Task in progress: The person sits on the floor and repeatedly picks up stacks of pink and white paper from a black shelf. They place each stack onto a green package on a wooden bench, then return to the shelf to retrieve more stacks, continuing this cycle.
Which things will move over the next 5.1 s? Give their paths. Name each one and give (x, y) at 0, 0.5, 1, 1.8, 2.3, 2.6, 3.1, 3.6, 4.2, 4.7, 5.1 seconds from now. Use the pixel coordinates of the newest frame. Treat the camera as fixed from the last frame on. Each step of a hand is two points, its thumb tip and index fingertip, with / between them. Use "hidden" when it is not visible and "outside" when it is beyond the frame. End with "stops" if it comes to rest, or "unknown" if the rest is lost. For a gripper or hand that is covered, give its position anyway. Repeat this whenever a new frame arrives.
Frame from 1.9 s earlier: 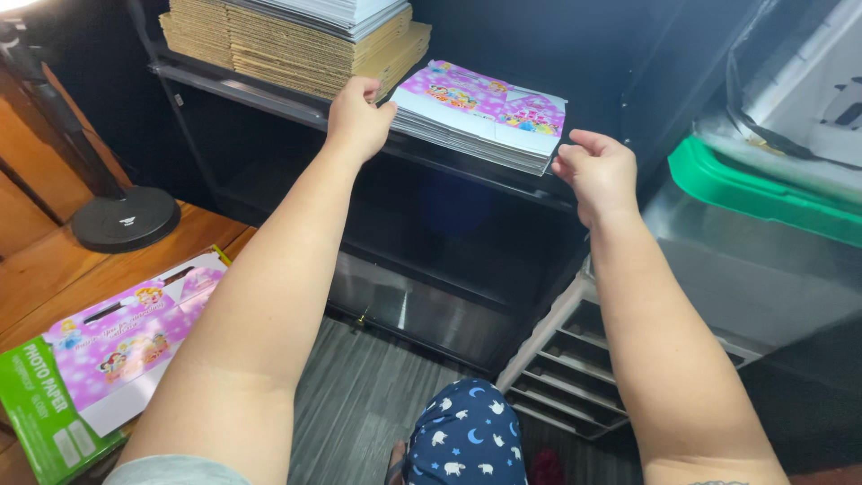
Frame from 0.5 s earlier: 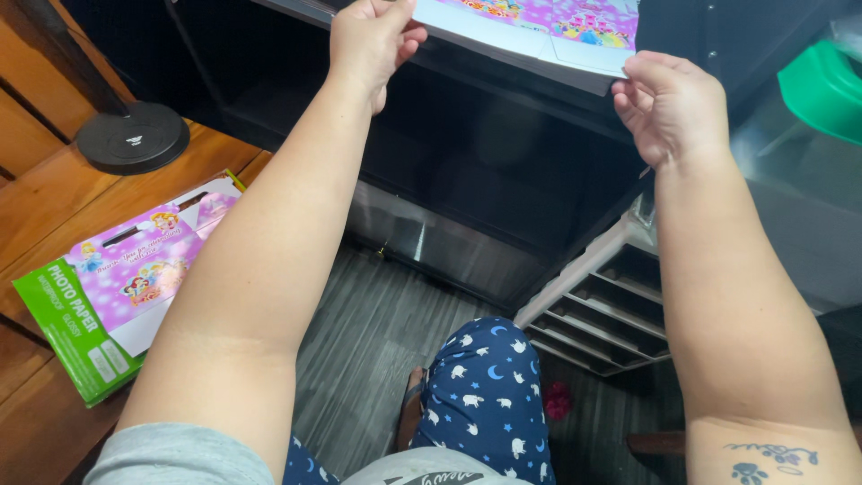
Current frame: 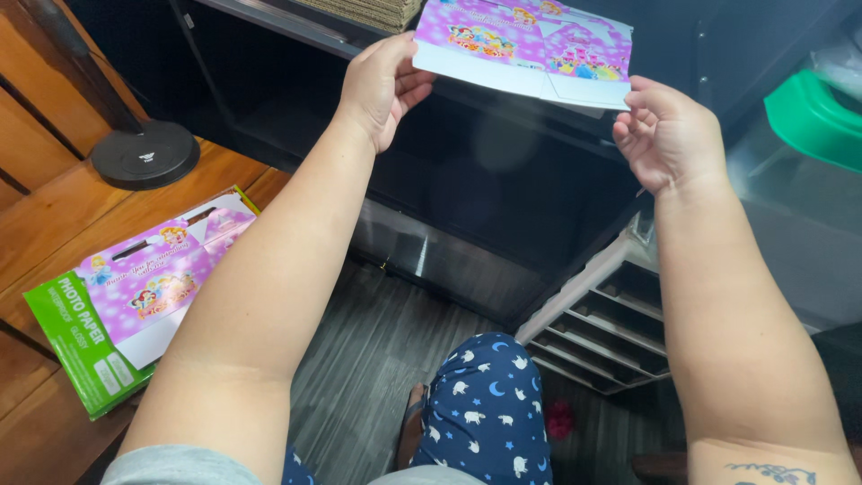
pink and white princess-print flat paper box: (523, 46) (522, 48) (498, 42) (185, 142) (148, 241) (160, 264) (168, 273) (166, 274) (165, 273) (159, 276) (159, 277)
left hand: (412, 43)/(423, 36) (419, 52)/(420, 34) (394, 57)/(393, 35) (76, 206)/(58, 183) (76, 307)/(49, 294) (98, 322)/(74, 310) (123, 336)/(95, 324) (123, 339)/(102, 326) (124, 343)/(107, 328) (122, 344)/(116, 331) (123, 343)/(115, 332)
right hand: (631, 100)/(628, 83) (622, 96)/(627, 81) (608, 95)/(615, 72) (324, 156)/(328, 129) (261, 225)/(260, 206) (267, 246)/(264, 226) (270, 257)/(269, 240) (265, 266)/(265, 243) (265, 269)/(265, 250) stops

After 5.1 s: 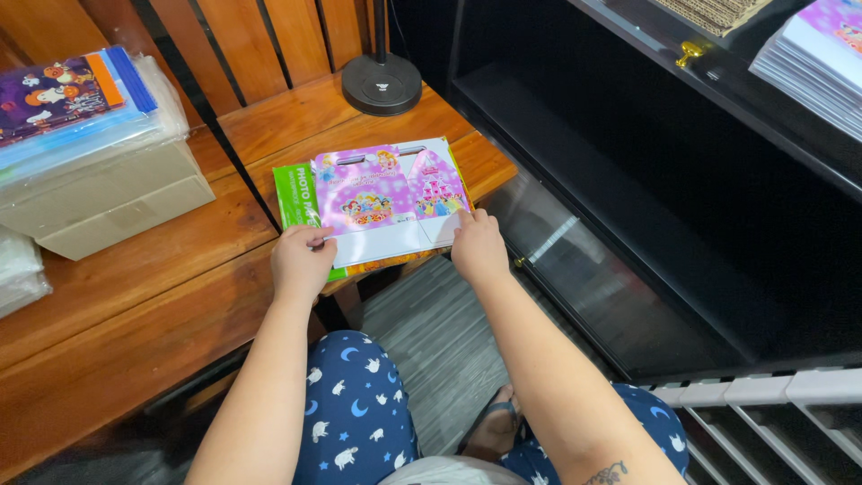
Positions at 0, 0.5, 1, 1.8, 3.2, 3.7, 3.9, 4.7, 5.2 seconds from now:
pink and white princess-print flat paper box: (387, 203) (387, 204) (387, 203) (391, 205) (496, 230) stops
pink and white princess-print flat paper box: (835, 34) (835, 34) (835, 34) (835, 34) outside outside outside outside outside
left hand: (332, 244)/(331, 232) (330, 244)/(329, 232) (332, 245)/(330, 233) (331, 244)/(327, 230) (773, 60)/(809, 58) (782, 59)/(820, 49) (782, 59)/(838, 31) (802, 37)/(788, 49) (774, 65)/(760, 44)
right hand: (458, 229)/(463, 212) (457, 230)/(463, 213) (458, 230)/(463, 214) (463, 232)/(465, 211) outside outside outside outside outside

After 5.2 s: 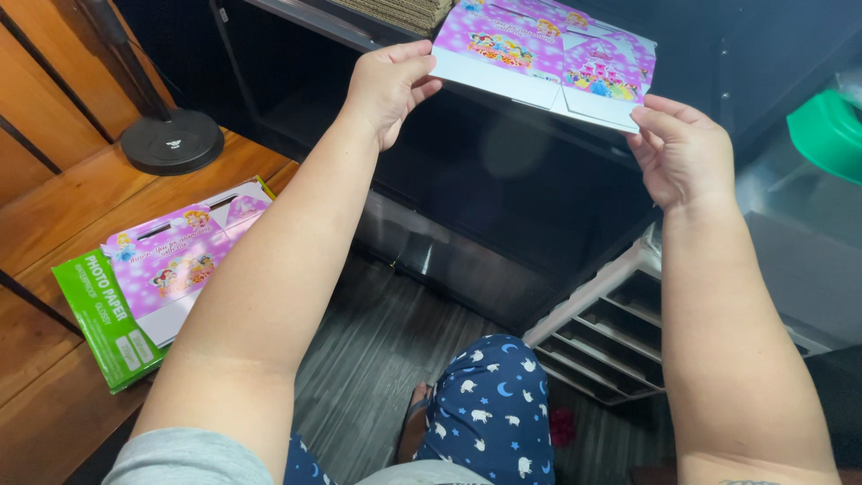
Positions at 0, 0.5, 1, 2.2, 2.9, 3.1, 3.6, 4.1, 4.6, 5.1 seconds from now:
pink and white princess-print flat paper box: (541, 59) (525, 60) (380, 53) (192, 241) (201, 255) (201, 255) (195, 257) stops
left hand: (436, 60)/(432, 45) (412, 65)/(411, 44) (236, 99)/(235, 65) (123, 320)/(101, 303) (144, 334)/(121, 320) (144, 334)/(121, 319) (145, 325)/(126, 308) (147, 325)/(142, 318) stops
right hand: (632, 111)/(644, 99) (620, 115)/(634, 100) (497, 114)/(510, 88) (280, 235)/(282, 218) (285, 247)/(286, 234) (287, 247)/(288, 234) (275, 255)/(270, 244) (282, 263)/(272, 250) (290, 266)/(269, 249) (289, 268)/(265, 251)

